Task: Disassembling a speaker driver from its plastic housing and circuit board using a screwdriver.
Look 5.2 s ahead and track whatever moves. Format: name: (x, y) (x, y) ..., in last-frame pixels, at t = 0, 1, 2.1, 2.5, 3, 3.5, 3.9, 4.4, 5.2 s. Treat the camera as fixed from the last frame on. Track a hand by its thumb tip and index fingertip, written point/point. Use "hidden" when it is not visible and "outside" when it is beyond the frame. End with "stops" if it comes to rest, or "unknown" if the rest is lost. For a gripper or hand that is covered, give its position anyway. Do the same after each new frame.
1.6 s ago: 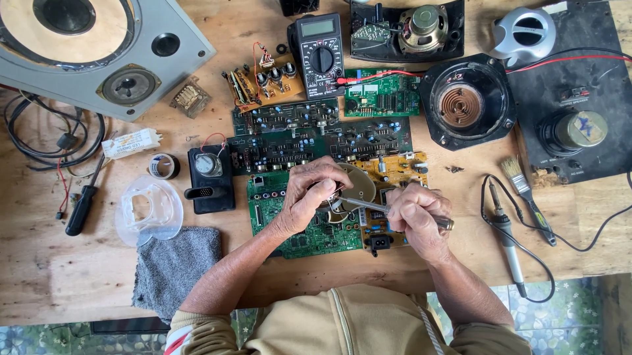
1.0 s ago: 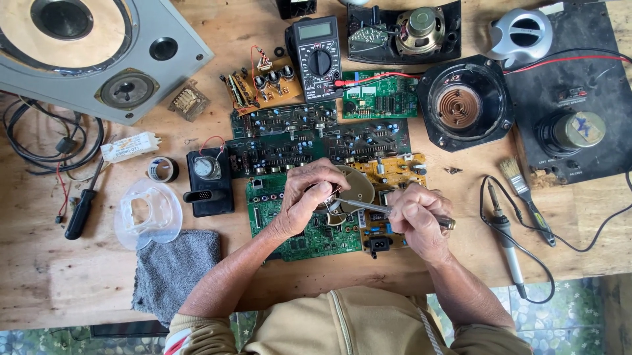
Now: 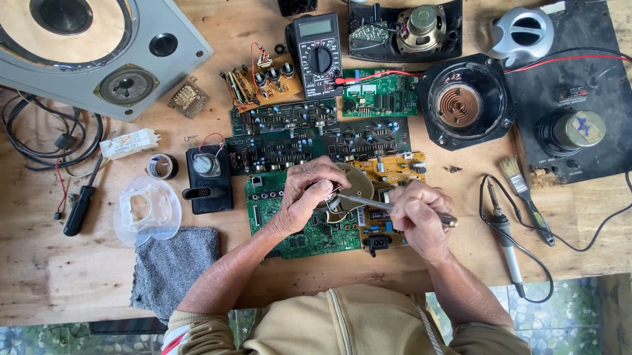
small round speaker driver: (327, 195) (316, 178) (305, 165) (296, 159) (285, 160) (274, 160) (257, 149) (269, 149) (274, 154)
cream and silver plastic speaker housing: (349, 190) (342, 192) (341, 190) (342, 192) (334, 190) (326, 194) (311, 154) (323, 154) (336, 154)
metal screwdriver with brass end: (397, 208) (402, 199) (412, 177) (413, 174) (409, 151) (369, 132) (363, 135) (369, 132) (377, 128)
left hand: (327, 181)/(347, 184) (308, 161)/(335, 164) (312, 147)/(325, 150) (328, 176)/(310, 150) (319, 181)/(303, 154) (295, 177)/(288, 150) (286, 159)/(270, 136) (285, 150)/(281, 138) (284, 155)/(283, 149)
right hand: (410, 202)/(395, 216) (408, 197)/(397, 206) (360, 174)/(367, 171) (359, 176)/(366, 171) (357, 167)/(361, 166) (309, 136)/(324, 135) (338, 160)/(316, 140) (338, 160)/(332, 163) (349, 149)/(351, 149)

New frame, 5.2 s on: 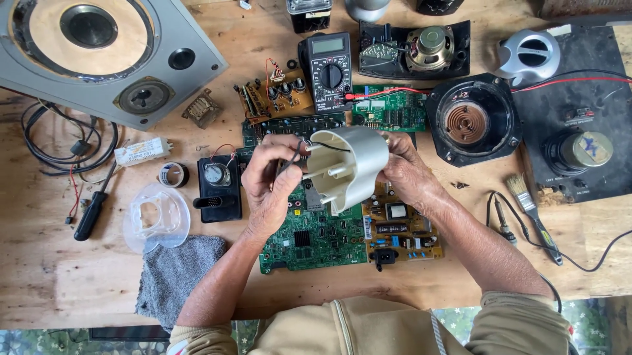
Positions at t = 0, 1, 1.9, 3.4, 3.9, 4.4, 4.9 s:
small round speaker driver: (286, 168) (295, 166) (296, 179) (297, 174) (285, 168) (274, 169) (274, 158)
cream and silver plastic speaker housing: (346, 168) (346, 184) (339, 159) (346, 167) (343, 168) (330, 176) (331, 159)
metal screwdriver with brass end: (386, 143) (383, 141) (383, 149) (392, 160) (382, 160) (371, 161) (381, 167)
left hand: (297, 169)/(296, 163) (306, 172)/(316, 141) (311, 169)/(313, 129) (313, 171)/(324, 144) (305, 180)/(312, 148) (285, 190)/(293, 141) (287, 168)/(298, 133)
right hand: (359, 163)/(360, 163) (369, 154)/(357, 152) (361, 141)/(355, 145) (366, 140)/(352, 134) (361, 136)/(349, 136) (345, 148)/(336, 149) (358, 132)/(342, 136)

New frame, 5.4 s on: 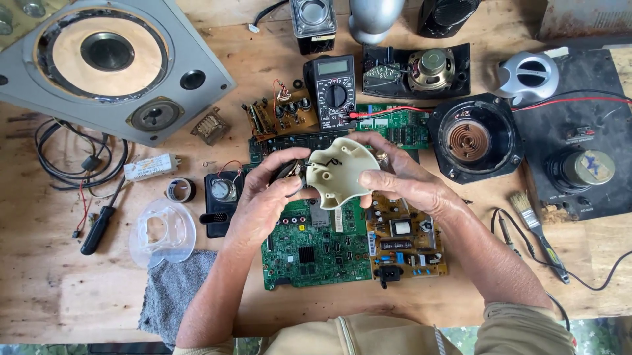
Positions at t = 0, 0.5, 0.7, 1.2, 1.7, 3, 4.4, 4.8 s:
small round speaker driver: (287, 173) (276, 168) (279, 174) (284, 172) (285, 174) (291, 173) (300, 188) (304, 189)
cream and silver plastic speaker housing: (341, 173) (333, 184) (329, 190) (323, 196) (318, 189) (317, 180) (317, 160) (317, 163)
metal screwdriver with brass end: (393, 184) (384, 183) (376, 186) (364, 186) (365, 188) (359, 193) (364, 187) (367, 188)
left hand: (304, 180)/(309, 147) (298, 185)/(299, 142) (299, 191)/(301, 149) (301, 193)/(306, 153) (298, 183)/(304, 148) (309, 182)/(306, 147) (320, 188)/(314, 167) (318, 189)/(314, 171)
right hand: (363, 177)/(347, 142) (351, 192)/(332, 158) (343, 196)/(326, 161) (331, 205)/(315, 166) (330, 186)/(327, 155) (329, 176)/(326, 171) (334, 184)/(345, 161) (337, 184)/(344, 166)

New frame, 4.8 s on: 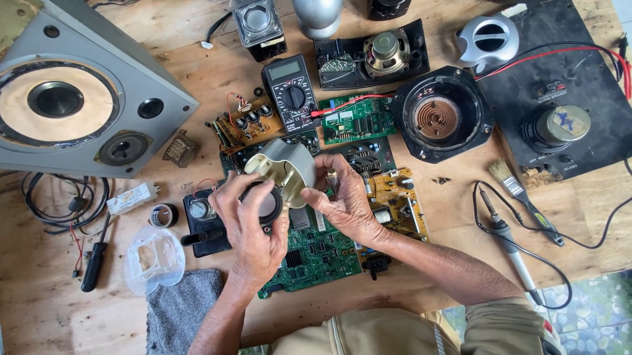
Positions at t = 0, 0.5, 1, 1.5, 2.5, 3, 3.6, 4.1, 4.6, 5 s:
small round speaker driver: (263, 202) (235, 209) (233, 205) (248, 199) (246, 203) (269, 205) (286, 210) (291, 214) (289, 212) (283, 213)
cream and silver plastic speaker housing: (282, 172) (285, 183) (293, 182) (306, 181) (302, 185) (310, 191) (311, 200) (316, 204) (314, 202) (308, 202)
metal screwdriver with brass end: (336, 187) (342, 198) (353, 196) (360, 202) (357, 204) (363, 205) (363, 208) (364, 207) (364, 206) (358, 202)
left hand: (279, 199)/(268, 183) (255, 209)/(240, 185) (255, 211)/(244, 182) (269, 204)/(256, 177) (267, 211)/(255, 181) (285, 212)/(282, 184) (288, 231)/(302, 193) (290, 233)/(312, 196) (288, 230)/(303, 206) (279, 232)/(298, 195)
right hand: (304, 189)/(311, 169) (311, 185)/(310, 180) (322, 182)/(317, 176) (333, 183)/(326, 178) (329, 189)/(325, 174) (332, 192)/(328, 179) (327, 202)/(322, 184) (330, 201)/(323, 184) (330, 199)/(322, 181) (323, 198)/(316, 181)

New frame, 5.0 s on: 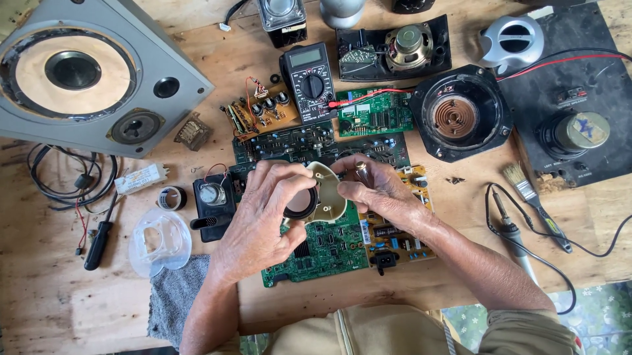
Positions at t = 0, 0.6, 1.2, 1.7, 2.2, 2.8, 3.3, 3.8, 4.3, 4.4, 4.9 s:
small round speaker driver: (299, 200) (309, 204) (316, 210) (315, 205) (312, 200) (310, 201) (310, 205) (307, 206) (314, 205) (320, 206) (332, 197)
cream and silver plastic speaker housing: (323, 192) (327, 194) (324, 204) (324, 206) (317, 201) (317, 197) (317, 200) (315, 202) (325, 201) (330, 202) (335, 199)
metal screwdriver with brass end: (373, 195) (368, 174) (366, 173) (365, 175) (368, 186) (370, 191) (369, 193) (371, 202) (382, 206) (388, 210) (390, 205)
left hand: (292, 220)/(317, 183) (306, 230)/(334, 174) (298, 214)/(350, 185) (293, 216)/(358, 200) (278, 226)/(312, 174) (320, 223)/(302, 180) (317, 226)/(301, 185) (318, 225)/(304, 187) (326, 235)/(311, 177) (330, 239)/(313, 176) (332, 231)/(325, 161)
right hand: (339, 189)/(331, 171) (341, 184)/(330, 169) (338, 182)/(325, 178) (344, 187)/(325, 178) (337, 183)/(319, 175) (334, 185)/(318, 175) (336, 190)/(319, 178) (339, 194)/(324, 178) (355, 197)/(345, 178) (357, 197)/(349, 178) (360, 192)/(347, 176)

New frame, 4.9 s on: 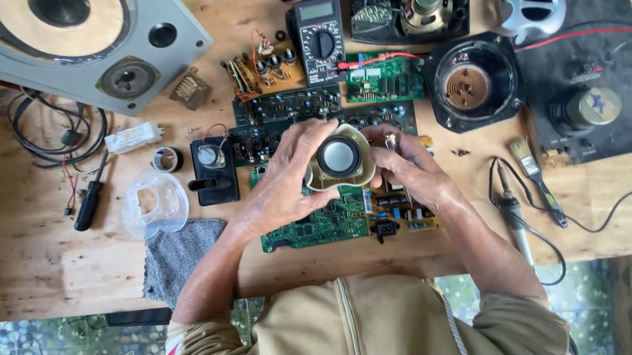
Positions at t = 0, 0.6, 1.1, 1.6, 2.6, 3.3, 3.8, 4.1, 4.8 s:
small round speaker driver: (339, 157) (346, 167) (344, 168) (345, 165) (345, 181) (343, 185) (343, 181) (346, 166) (346, 165)
cream and silver plastic speaker housing: (341, 160) (349, 169) (347, 168) (349, 165) (349, 178) (346, 184) (346, 182) (350, 169) (348, 168)
metal screwdriver with brass end: (397, 168) (398, 172) (396, 168) (399, 163) (400, 171) (390, 181) hidden hidden hidden
left hand: (337, 193)/(334, 116) (347, 198)/(343, 138) (348, 193)/(340, 138) (351, 191)/(339, 139) (349, 200)/(349, 152) (351, 211)/(342, 152) (344, 192)/(340, 147) (343, 184)/(340, 138) (344, 186)/(335, 130)
right hand: (368, 153)/(353, 138) (370, 156)/(360, 148) (371, 154)/(365, 139) (371, 149)/(364, 137) (369, 156)/(362, 145) (358, 203)/(350, 149) (357, 187)/(344, 152) (357, 177)/(347, 143) (352, 177)/(344, 144)

